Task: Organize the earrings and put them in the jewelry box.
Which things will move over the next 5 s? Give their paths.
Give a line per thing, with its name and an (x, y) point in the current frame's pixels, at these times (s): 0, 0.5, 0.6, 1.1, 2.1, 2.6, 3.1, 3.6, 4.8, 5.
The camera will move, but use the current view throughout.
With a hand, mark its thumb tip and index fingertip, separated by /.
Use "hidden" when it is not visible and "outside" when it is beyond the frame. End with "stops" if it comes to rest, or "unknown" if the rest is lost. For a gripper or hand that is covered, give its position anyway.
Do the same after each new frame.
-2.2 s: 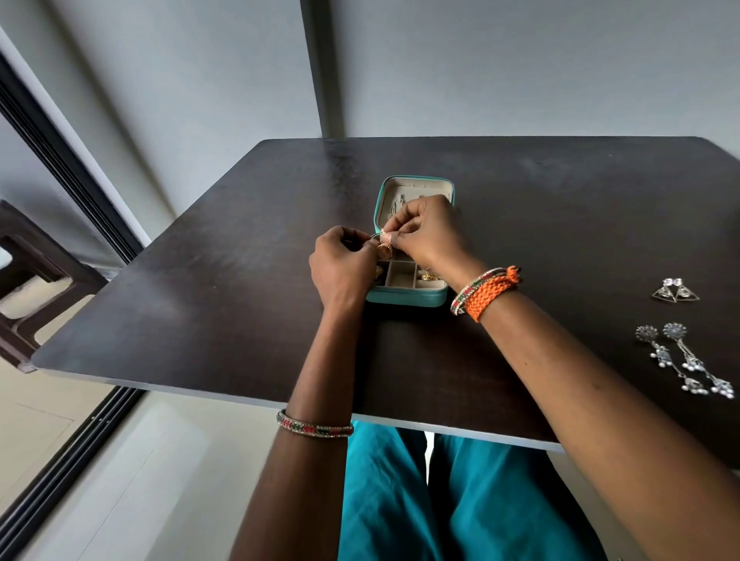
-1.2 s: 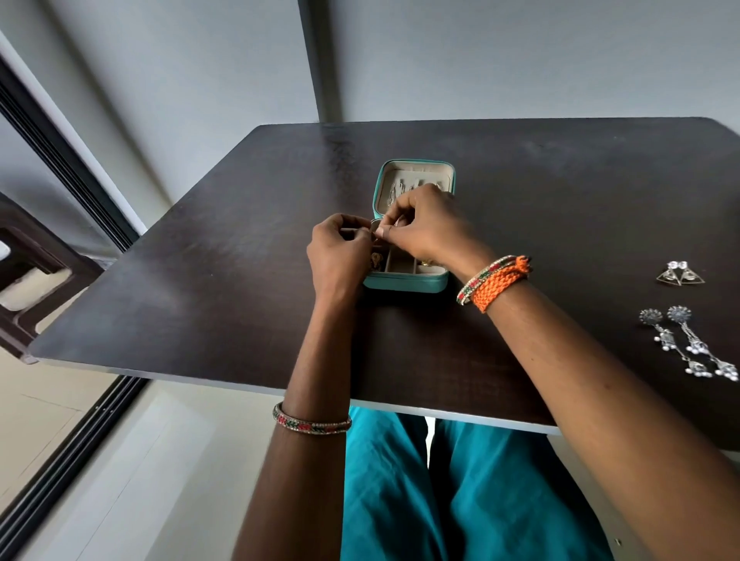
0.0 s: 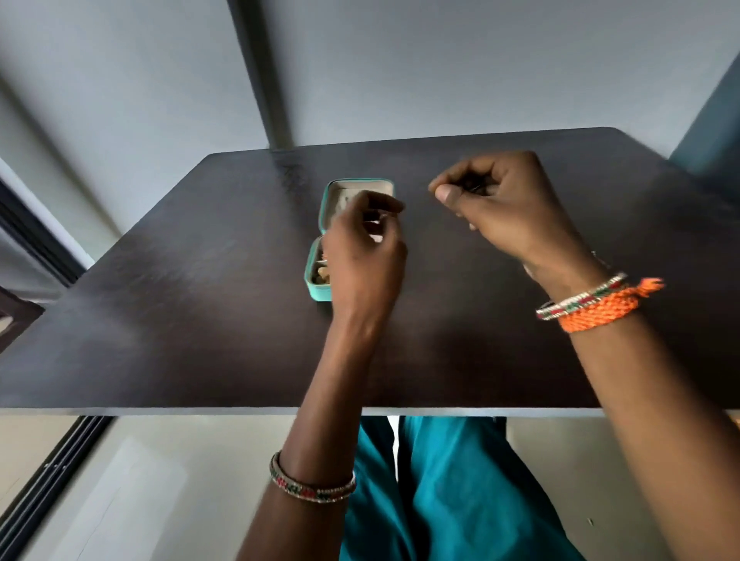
long silver dangling earring: (586, 322) (586, 322) (585, 324) (578, 279) (479, 283) (423, 285) (426, 290) (425, 294) (345, 228) (348, 233)
long silver dangling earring: (609, 320) (609, 320) (609, 320) (607, 297) (485, 257) (460, 281) (457, 285) (454, 290) (382, 214) (381, 220)
left hand: (383, 217)/(402, 207) (580, 285)/(559, 283) (573, 293)/(561, 291) (571, 260)/(579, 257) (422, 229)/(435, 224) (415, 262)/(428, 251) (419, 270)/(426, 253) (393, 265)/(424, 259) (349, 212)/(350, 207) (353, 212)/(354, 203)
right hand: (440, 187)/(431, 188) (635, 275)/(629, 278) (601, 288)/(600, 289) (599, 261)/(607, 261) (473, 222)/(463, 205) (467, 278)/(444, 235) (469, 276)/(442, 236) (472, 276)/(438, 241) (376, 210)/(369, 190) (375, 217)/(370, 198)

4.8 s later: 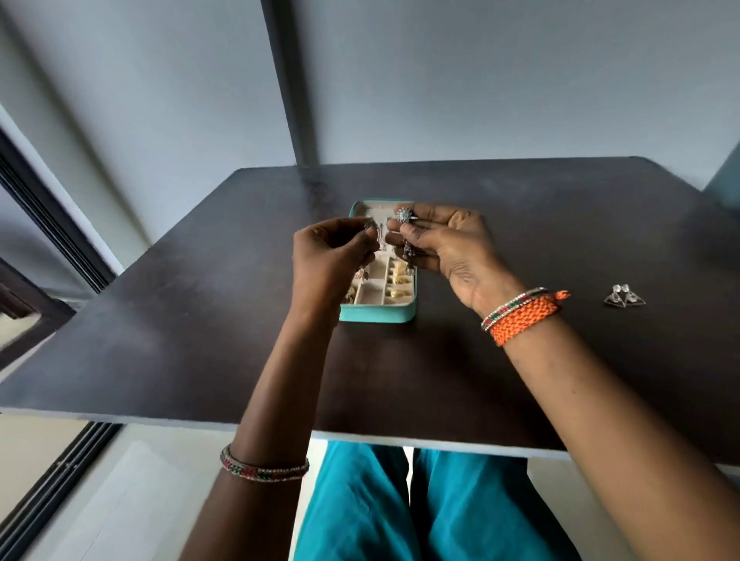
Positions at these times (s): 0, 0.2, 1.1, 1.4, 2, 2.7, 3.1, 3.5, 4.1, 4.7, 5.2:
long silver dangling earring: (369, 249) (371, 254) (375, 271) stops
long silver dangling earring: (407, 237) (405, 242) (393, 241) (370, 249) (369, 262) (382, 268) stops
small triangular earring: (614, 296) (614, 296) (614, 296) (614, 296) (614, 296) (614, 296) (614, 296) (618, 295) (624, 287) (521, 286) (401, 283)
small triangular earring: (632, 296) (632, 296) (632, 296) (632, 296) (632, 296) (632, 296) (632, 296) (633, 296) (673, 277) (558, 276) (452, 287)
left hand: (374, 234)/(374, 228) (376, 233)/(378, 224) (365, 254)/(372, 237) (359, 261)/(366, 244) (359, 262)/(365, 245) (347, 254)/(362, 230) (510, 258)/(538, 253) (623, 281)/(607, 283) (618, 269)/(619, 285) (509, 283)/(523, 267) (407, 287)/(409, 271)
right hand: (401, 233)/(395, 212) (398, 239)/(395, 219) (390, 231)/(381, 221) (367, 235)/(359, 227) (360, 249)/(367, 252) (415, 224)/(424, 223) (616, 235)/(613, 233) (624, 285)/(626, 288) (669, 274)/(663, 263) (566, 276)/(533, 251) (449, 272)/(435, 266)

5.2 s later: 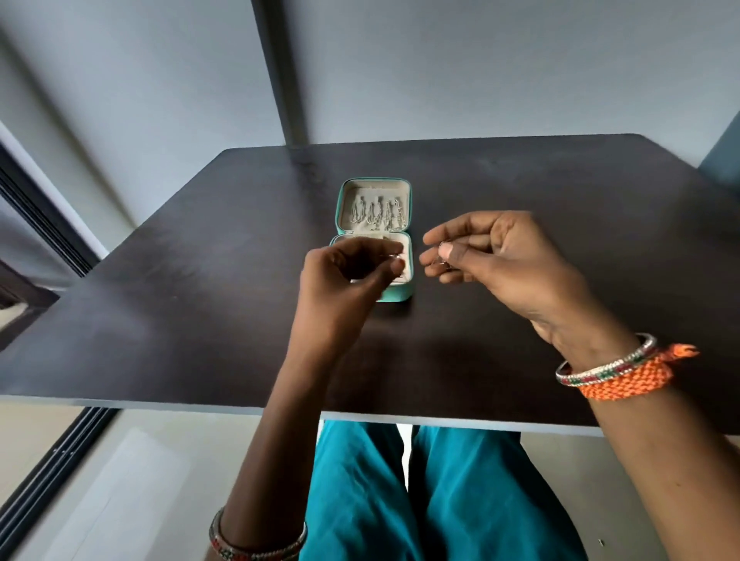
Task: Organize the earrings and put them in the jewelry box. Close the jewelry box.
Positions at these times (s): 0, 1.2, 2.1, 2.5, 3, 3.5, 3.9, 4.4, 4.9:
teal jewelry box: (373, 241) (373, 241) (379, 240) (377, 243) (379, 257) stops
small triangular earring: (393, 260) (366, 273) (366, 273) (366, 273) hidden hidden hidden hidden hidden
small triangular earring: (444, 263) (370, 268) (377, 274) (377, 274) hidden hidden hidden hidden hidden
left hand: (398, 264)/(400, 248) (308, 236)/(330, 230) (330, 216)/(339, 212) (328, 229)/(347, 211) (337, 238)/(351, 234) (328, 235)/(333, 234) (320, 290)/(330, 286) (420, 305)/(435, 289) (361, 241)/(341, 225)
right hand: (442, 248)/(427, 242) (370, 262)/(364, 254) (403, 201)/(404, 188) (406, 222)/(405, 184) (436, 246)/(408, 236) (388, 273)/(413, 243) (387, 273)/(413, 243) (395, 250)/(414, 242) (421, 280)/(430, 282)

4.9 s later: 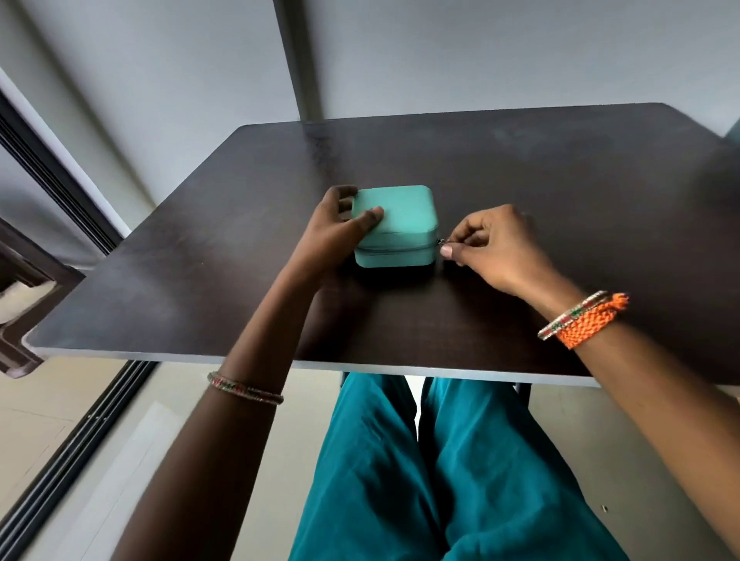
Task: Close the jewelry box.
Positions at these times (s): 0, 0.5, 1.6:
left hand: (380, 210)/(361, 196) (378, 214)/(361, 194) (348, 204)/(346, 214)
right hand: (439, 248)/(448, 249) (441, 197)/(433, 193) (415, 225)/(422, 217)

